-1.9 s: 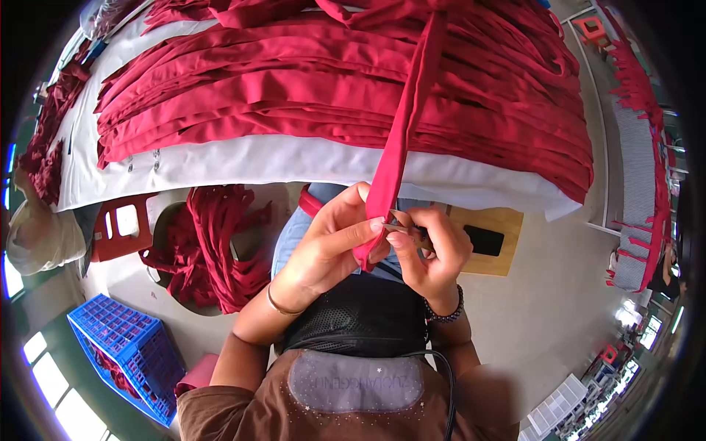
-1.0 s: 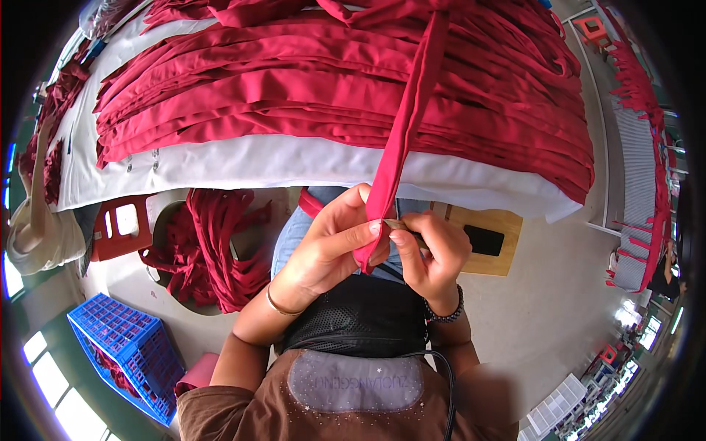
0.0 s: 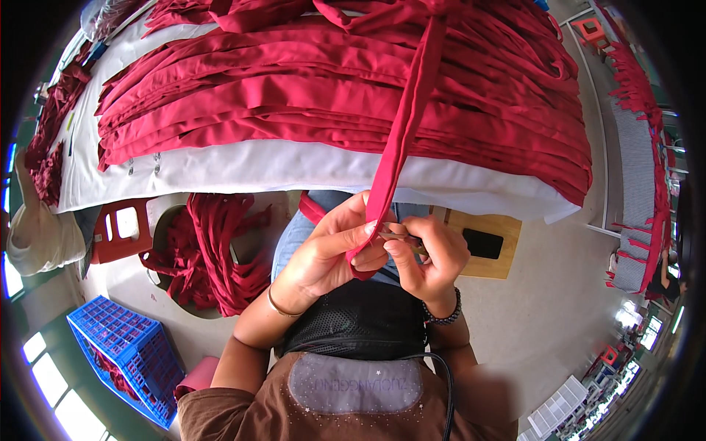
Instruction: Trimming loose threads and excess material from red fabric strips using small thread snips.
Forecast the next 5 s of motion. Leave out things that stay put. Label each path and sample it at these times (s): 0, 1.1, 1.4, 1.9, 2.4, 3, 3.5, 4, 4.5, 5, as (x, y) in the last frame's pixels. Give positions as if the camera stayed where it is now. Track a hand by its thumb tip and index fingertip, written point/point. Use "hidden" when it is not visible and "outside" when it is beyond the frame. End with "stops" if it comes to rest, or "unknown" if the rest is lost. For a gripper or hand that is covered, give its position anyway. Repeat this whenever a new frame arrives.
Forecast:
small thread snips: (404, 237) (404, 236) (409, 242) (409, 237) (403, 237) (416, 257) (470, 244) (436, 247) (429, 237) (492, 143)
red fabric strip: (383, 190) (378, 196) (377, 196) (378, 195) (378, 196) (377, 197) (371, 191) (370, 191) (365, 187) (436, 200)
left hand: (364, 224)/(389, 207) (371, 227)/(359, 214) (372, 231)/(357, 214) (369, 232)/(356, 216) (369, 228)/(360, 217) (370, 228)/(361, 216) (342, 204)/(350, 205) (361, 217)/(360, 204) (351, 208)/(354, 203) (385, 303)/(384, 286)
right hand: (380, 240)/(401, 229) (388, 242)/(411, 235) (392, 240)/(412, 236) (390, 240)/(411, 233) (384, 241)/(405, 235) (373, 267)/(399, 236) (452, 217)/(445, 228) (411, 229)/(414, 225) (403, 224)/(403, 212) (467, 129)/(455, 115)

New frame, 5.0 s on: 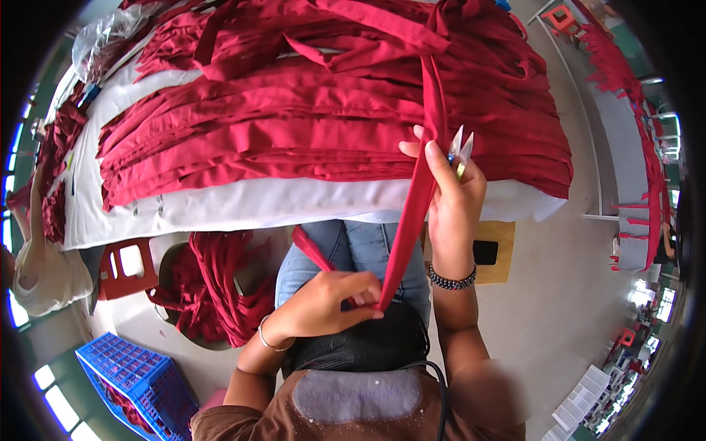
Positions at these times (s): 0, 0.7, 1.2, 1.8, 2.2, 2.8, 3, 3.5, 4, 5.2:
small thread snips: (459, 154) (383, 280) (418, 200) (402, 262) (420, 217) (421, 212) (421, 212) (420, 213) (420, 213) (415, 226)
red fabric strip: (413, 215) (365, 213) (386, 201) (371, 203) (383, 205) (384, 208) (386, 210) (385, 212) (385, 213) (375, 211)
left hand: (379, 316)/(376, 300) (352, 243)/(351, 228) (376, 293)/(365, 288) (365, 243)/(363, 230) (376, 279)/(367, 278) (372, 283)/(365, 279) (375, 284)/(367, 281) (380, 287)/(370, 284) (380, 286)/(374, 282) (365, 253)/(360, 232)
right hand: (433, 146)/(422, 133) (339, 301)/(354, 285) (381, 197)/(390, 193) (374, 254)/(371, 259) (380, 218)/(389, 212) (386, 214)/(391, 212) (389, 216)/(392, 214) (390, 215)/(391, 216) (391, 214)/(391, 215) (382, 231)/(386, 226)

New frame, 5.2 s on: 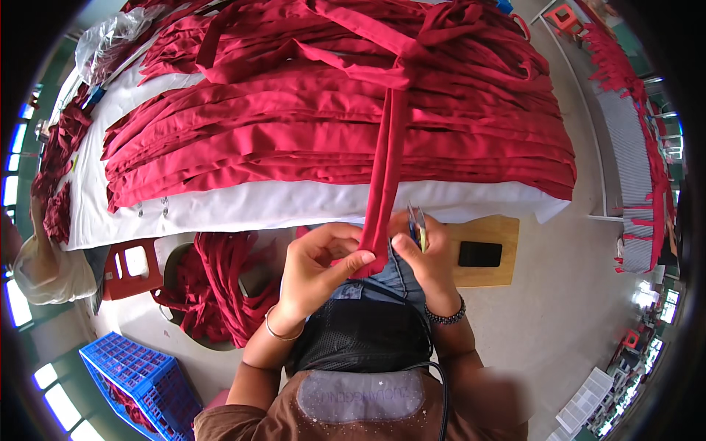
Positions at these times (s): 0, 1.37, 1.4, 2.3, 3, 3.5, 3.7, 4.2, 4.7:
small thread snips: (418, 229) (404, 264) (400, 272) (403, 270) (410, 250) (412, 255) (412, 259) (419, 263) (406, 277)
red fabric strip: (378, 215) (363, 233) (359, 238) (358, 248) (366, 248) (364, 256) (364, 252) (368, 249) (353, 260)
left hand: (368, 256)/(364, 235) (360, 251)/(361, 229) (354, 236)/(359, 217) (359, 239)/(349, 211) (367, 258)/(341, 214) (356, 250)/(347, 226) (358, 247)/(347, 229) (357, 249)/(349, 229) (343, 245)/(341, 242)
right hand: (386, 234)/(389, 229) (374, 262)/(373, 262) (367, 275)/(366, 272) (374, 274)/(374, 270) (368, 257)/(375, 255) (375, 251)/(378, 248) (378, 248)/(384, 241) (374, 257)/(383, 248) (371, 269)/(379, 261)

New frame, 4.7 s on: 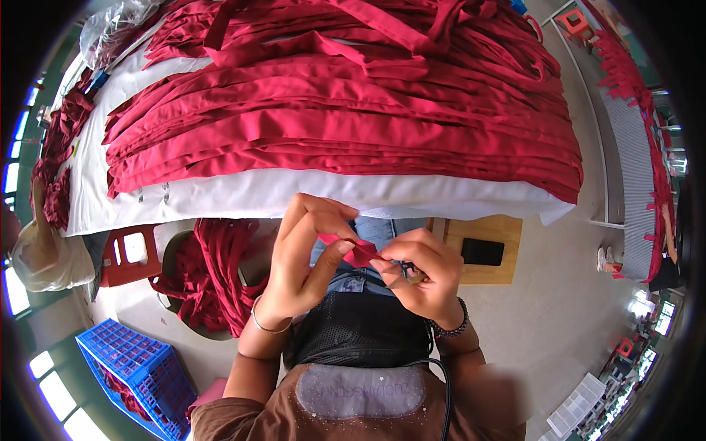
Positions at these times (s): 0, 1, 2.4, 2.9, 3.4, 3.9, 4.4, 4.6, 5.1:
small thread snips: (413, 272) (496, 231) (515, 172) (573, 137) (554, 142) (555, 145) (549, 152) (550, 154) (509, 184)
red fabric strip: (360, 252) (388, 261) (351, 169) (330, 153) (309, 132) (292, 129) (300, 139) (299, 136) (328, 137)
left hand: (350, 236)/(348, 233) (347, 291)/(338, 283) (205, 195)/(195, 188) (118, 213)/(121, 207) (115, 154)/(108, 163) (118, 160)/(114, 149) (137, 166)/(133, 171) (123, 165)/(118, 170) (153, 169)/(145, 127)
right hand: (378, 262)/(386, 255) (471, 223)/(461, 214) (502, 161)/(504, 148) (555, 134)/(566, 153) (535, 128)/(542, 132) (540, 128)/(543, 124) (540, 138)/(542, 131) (541, 141)/(544, 132) (501, 181)/(505, 156)

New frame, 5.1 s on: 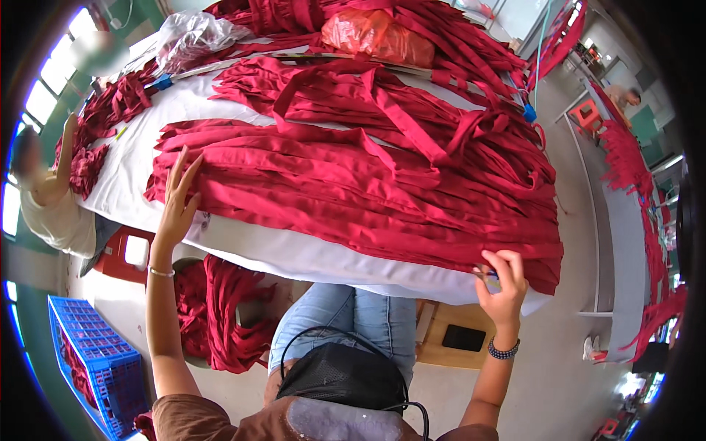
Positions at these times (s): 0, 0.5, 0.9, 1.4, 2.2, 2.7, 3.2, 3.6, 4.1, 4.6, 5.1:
small thread snips: (489, 276) (467, 256) (472, 270) (480, 268) (425, 272) (406, 292) (399, 280) (436, 280) (394, 306) (505, 261) (449, 296)
red fabric strip: (381, 154) (381, 154) (381, 152) (339, 161) (380, 268) (380, 253) (364, 259) (380, 275) (371, 278) (422, 277) (393, 251)
left hand: (195, 196)/(200, 157) (190, 178)/(202, 147) (243, 109)/(239, 95) (190, 78)/(204, 66) (229, 307)/(233, 300) (350, 318)/(333, 275) (337, 296)/(341, 299) (337, 318)/(327, 306) (336, 310)/(336, 308) (332, 320)/(336, 315) (351, 309)/(345, 297)
right hand: (483, 273)/(488, 253) (473, 251)/(476, 243) (472, 259)/(477, 247) (476, 260)/(481, 249) (392, 265)/(395, 265) (372, 284)/(378, 279) (371, 280)/(371, 273) (390, 274)/(400, 278) (353, 303)/(360, 297) (482, 242)/(475, 257) (421, 277)/(427, 281)

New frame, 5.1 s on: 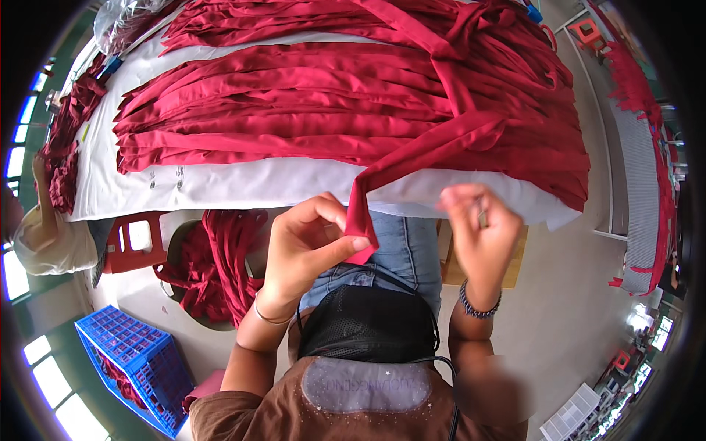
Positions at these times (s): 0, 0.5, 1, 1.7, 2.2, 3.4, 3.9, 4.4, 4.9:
small thread snips: (480, 214) (487, 226) (519, 177) (437, 241) (426, 240) (437, 248) (415, 266) (408, 233) (414, 243)
red fabric strip: (403, 163) (426, 203) (424, 188) (382, 232) (376, 230) (382, 224) (359, 224) (350, 214) (365, 221)
left hand: (363, 243)/(352, 228) (392, 257)/(390, 239) (339, 237)/(343, 232) (361, 237)/(348, 209) (365, 247)/(364, 241) (361, 242)/(363, 237) (240, 176)/(268, 142) (349, 202)/(370, 200) (372, 255)/(370, 227)
right hand: (444, 192)/(451, 196) (442, 213)/(438, 209) (490, 163)/(483, 175) (388, 247)/(397, 241) (383, 241)/(391, 236) (389, 240)/(392, 228) (379, 262)/(380, 264) (371, 236)/(379, 229) (383, 236)/(386, 246)

